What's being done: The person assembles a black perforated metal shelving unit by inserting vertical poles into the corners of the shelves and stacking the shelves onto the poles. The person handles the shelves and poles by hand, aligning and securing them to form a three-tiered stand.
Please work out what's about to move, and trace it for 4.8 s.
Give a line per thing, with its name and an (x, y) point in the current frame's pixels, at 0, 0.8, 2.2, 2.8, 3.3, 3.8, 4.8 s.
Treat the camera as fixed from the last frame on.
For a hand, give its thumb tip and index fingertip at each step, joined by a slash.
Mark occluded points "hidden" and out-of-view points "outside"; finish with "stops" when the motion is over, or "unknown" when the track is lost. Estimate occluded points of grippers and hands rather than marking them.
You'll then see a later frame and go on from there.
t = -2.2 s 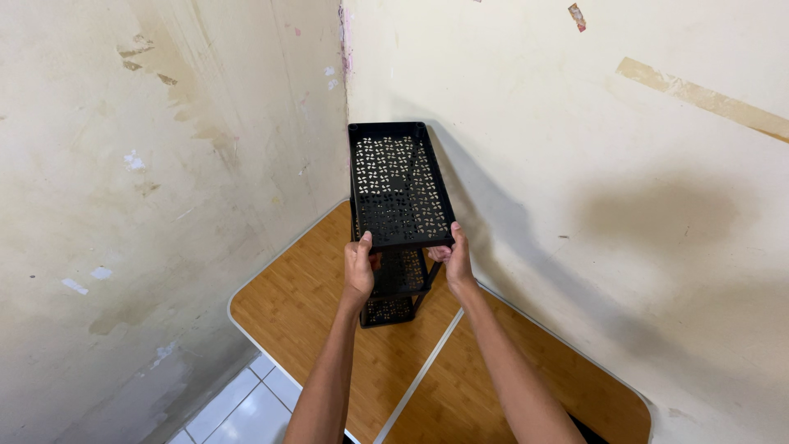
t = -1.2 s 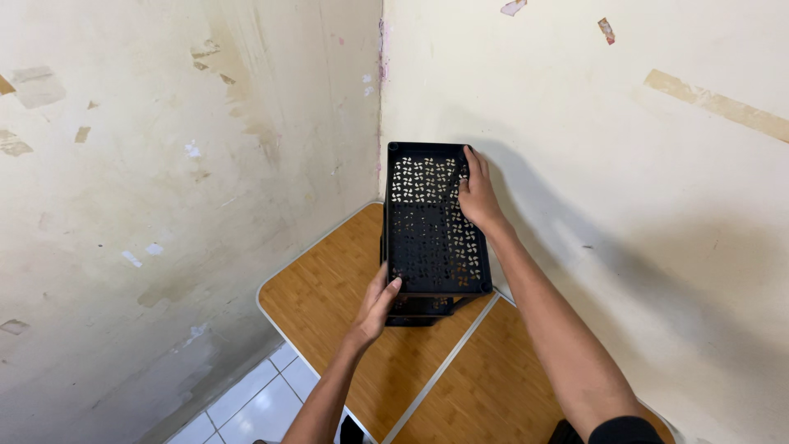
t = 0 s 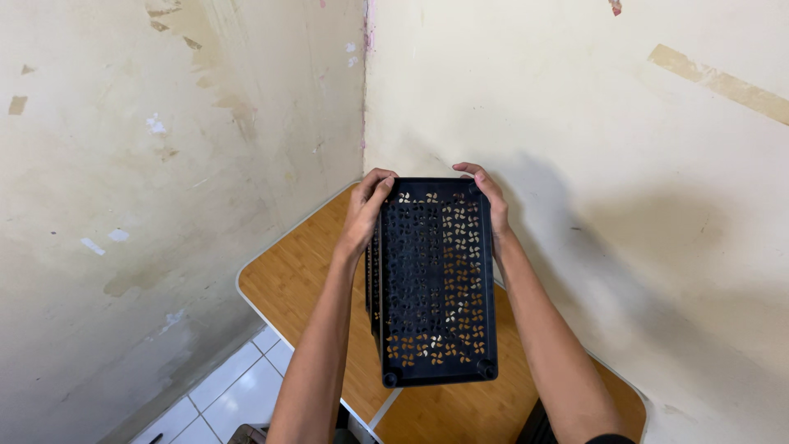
black perforated three-tier shelving unit: (429, 281) (399, 227) (360, 196) (362, 206) (357, 195) (360, 185) (359, 181)
left hand: (391, 179)/(398, 185) (335, 148)/(348, 149) (314, 117)/(331, 133) (305, 137)/(308, 146) (311, 125)/(312, 125) (322, 127)/(312, 108) (299, 149)/(310, 171)
right hand: (478, 172)/(455, 169) (432, 191)/(435, 168) (423, 148)/(420, 144) (441, 168)/(435, 161) (415, 178)/(434, 163) (409, 167)/(435, 146) (444, 174)/(427, 193)

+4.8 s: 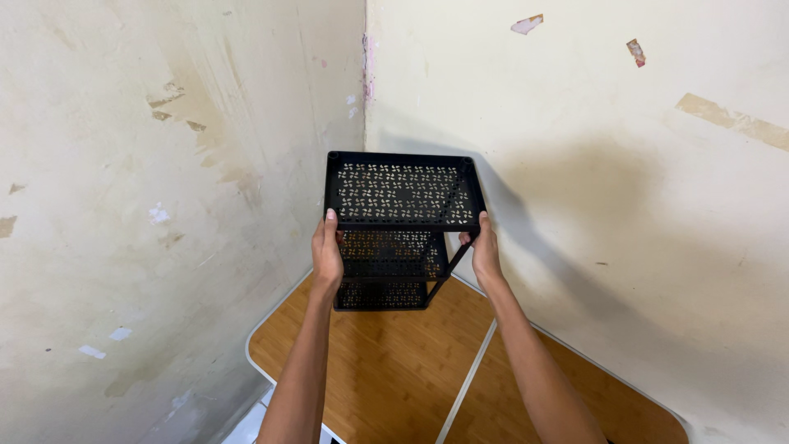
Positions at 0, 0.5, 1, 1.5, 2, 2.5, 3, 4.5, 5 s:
black perforated three-tier shelving unit: (394, 234) (395, 235) (397, 234) (399, 238) (393, 237) (392, 241) (397, 248) (409, 263) (408, 264)
left hand: (326, 210)/(339, 231) (328, 209)/(332, 236) (323, 215)/(327, 244) (325, 215)/(325, 244) (323, 213)/(321, 245) (327, 182)/(297, 171) (369, 184)/(341, 162) (350, 170)/(339, 183) (363, 165)/(355, 176)
right hand: (486, 213)/(469, 235) (486, 214)/(466, 235) (488, 226)/(479, 253) (493, 231)/(476, 241) (449, 189)/(482, 164) (442, 204)/(474, 168) (443, 208)/(466, 169) (447, 176)/(451, 199) (450, 247)/(463, 206)

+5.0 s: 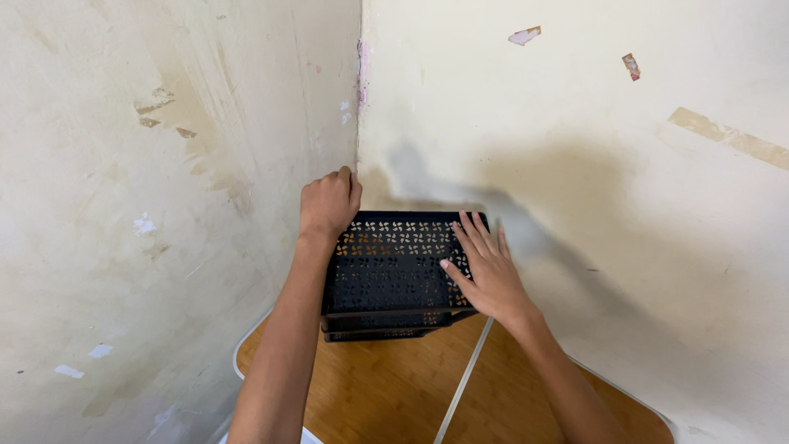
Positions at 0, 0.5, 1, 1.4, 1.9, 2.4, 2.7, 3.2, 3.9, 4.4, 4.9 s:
black perforated three-tier shelving unit: (399, 276) (391, 259) (389, 256) stops
left hand: (354, 175)/(346, 186) (342, 206)/(309, 175) (319, 244)/(326, 256) (323, 225)/(331, 252) (324, 232)/(321, 260) (325, 235)/(319, 265) (324, 232)/(333, 247) (326, 167)/(331, 180) (330, 165)/(341, 182) (333, 173)/(327, 174) (357, 192)/(334, 169)
right hand: (442, 260)/(456, 218) (433, 222)/(452, 185) (476, 219)/(488, 203) (489, 241)/(467, 260) (484, 241)/(476, 269) (490, 181)/(492, 178) (431, 212)/(454, 176) (466, 192)/(451, 176) (467, 189)/(453, 191) (443, 211)/(460, 189) (454, 211)/(467, 190)

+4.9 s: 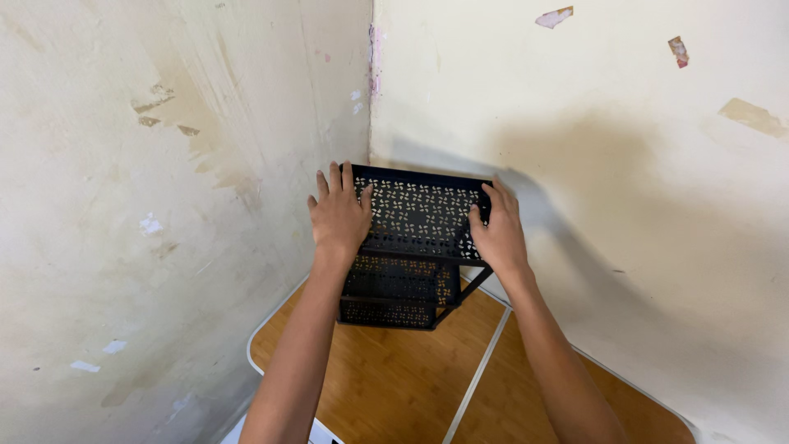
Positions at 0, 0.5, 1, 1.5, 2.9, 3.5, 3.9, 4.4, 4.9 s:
black perforated three-tier shelving unit: (406, 250) (408, 255) (413, 263) (401, 274) (411, 278) (415, 274) (411, 274) (403, 268) (403, 256)
left hand: (369, 187)/(344, 163) (362, 196)/(343, 165) (364, 223)/(327, 190) (337, 183)/(335, 196) (337, 184)/(340, 194) (334, 209)/(346, 230) (331, 208)/(340, 229) (335, 189)/(331, 194) (358, 191)/(328, 168)
right hand: (473, 207)/(487, 184) (491, 192)/(500, 172) (498, 191)/(483, 186) (480, 211)/(472, 204) (465, 188)/(465, 216) (502, 221)/(479, 225) (497, 213)/(483, 209) (465, 229)/(493, 192) (466, 209)/(489, 176)

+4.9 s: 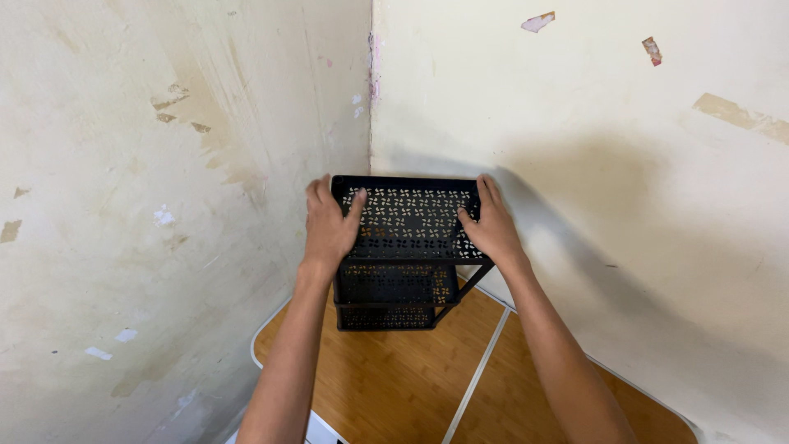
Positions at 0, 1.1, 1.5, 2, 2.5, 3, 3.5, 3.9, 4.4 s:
black perforated three-tier shelving unit: (402, 255) (401, 254) (407, 259) (405, 259) (386, 257) (391, 239) (392, 238) (401, 240) (443, 253)
left hand: (359, 194)/(329, 172) (333, 226)/(327, 234) (332, 235)/(338, 266) (332, 231)/(338, 258) (313, 200)/(316, 222) (337, 173)/(336, 165) (334, 181)/(328, 158) (360, 194)/(347, 164) (418, 229)/(378, 192)
right hand: (461, 211)/(483, 178) (497, 238)/(487, 226) (503, 242)/(488, 263) (497, 241)/(497, 230) (465, 210)/(460, 201) (467, 214)/(462, 204) (464, 213)/(461, 206) (474, 215)/(471, 208) (517, 240)/(511, 216)

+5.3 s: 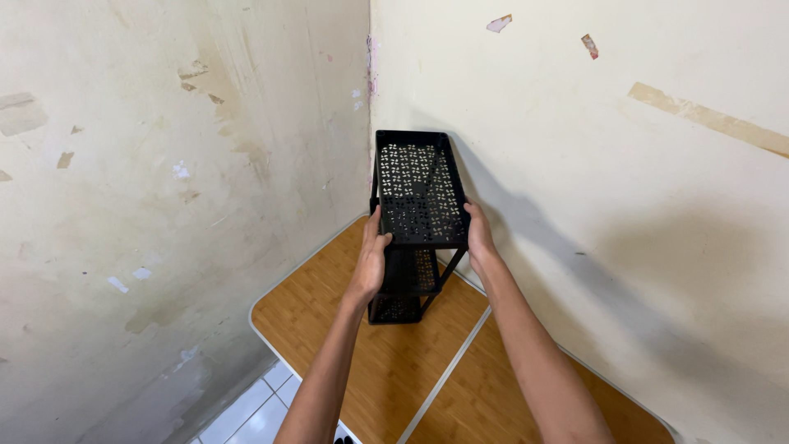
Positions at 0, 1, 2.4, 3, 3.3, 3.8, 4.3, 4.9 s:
black perforated three-tier shelving unit: (412, 229) (411, 219) (391, 259) (396, 240) (392, 243) (390, 237) (389, 237) (395, 240)
left hand: (387, 233)/(375, 207) (393, 226)/(393, 253) (343, 190)/(333, 157) (335, 205)/(325, 171) (337, 204)/(327, 170) (329, 199)/(321, 192) (330, 215)/(329, 245) (319, 190)/(332, 202)
right hand: (467, 206)/(459, 201) (475, 218)/(467, 247) (470, 217)/(459, 206) (467, 167)/(475, 151) (439, 192)/(459, 174) (439, 200)/(463, 175) (458, 198)/(478, 175) (451, 213)/(479, 182)

